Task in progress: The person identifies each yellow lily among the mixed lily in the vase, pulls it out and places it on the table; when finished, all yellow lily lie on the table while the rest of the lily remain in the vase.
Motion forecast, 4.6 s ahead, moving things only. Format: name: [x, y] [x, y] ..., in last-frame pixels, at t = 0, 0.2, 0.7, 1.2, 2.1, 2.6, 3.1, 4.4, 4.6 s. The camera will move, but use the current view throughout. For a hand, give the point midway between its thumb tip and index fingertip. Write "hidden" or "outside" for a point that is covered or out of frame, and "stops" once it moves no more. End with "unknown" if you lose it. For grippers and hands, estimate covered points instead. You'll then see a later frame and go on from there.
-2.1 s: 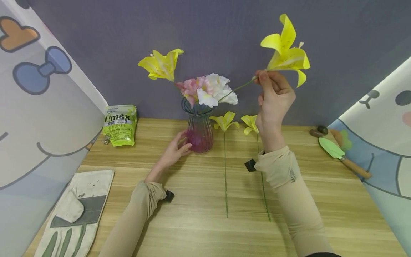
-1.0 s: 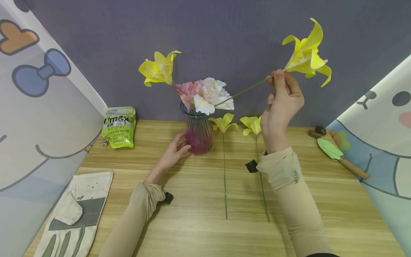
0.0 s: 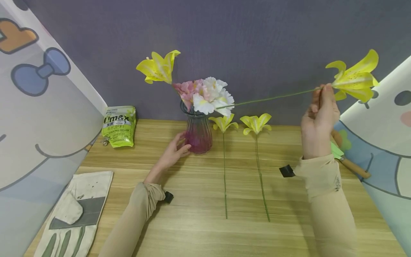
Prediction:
yellow lily with green stem: [352, 81] [358, 86] [326, 95] [300, 112] [287, 127] [289, 126] stops
right hand: [331, 81] [339, 87] [320, 105] [305, 124] [293, 138] [296, 135] [302, 126] [173, 89] [171, 85]

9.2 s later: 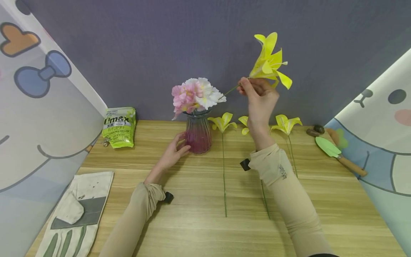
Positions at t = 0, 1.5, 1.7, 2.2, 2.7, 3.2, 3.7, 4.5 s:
yellow lily with green stem: [266, 66] [295, 58] [295, 53] [306, 50] [328, 50] [364, 49] [372, 44] [324, 119]
right hand: [244, 77] [268, 67] [269, 65] [276, 62] [296, 59] [327, 57] [340, 61] [331, 134]

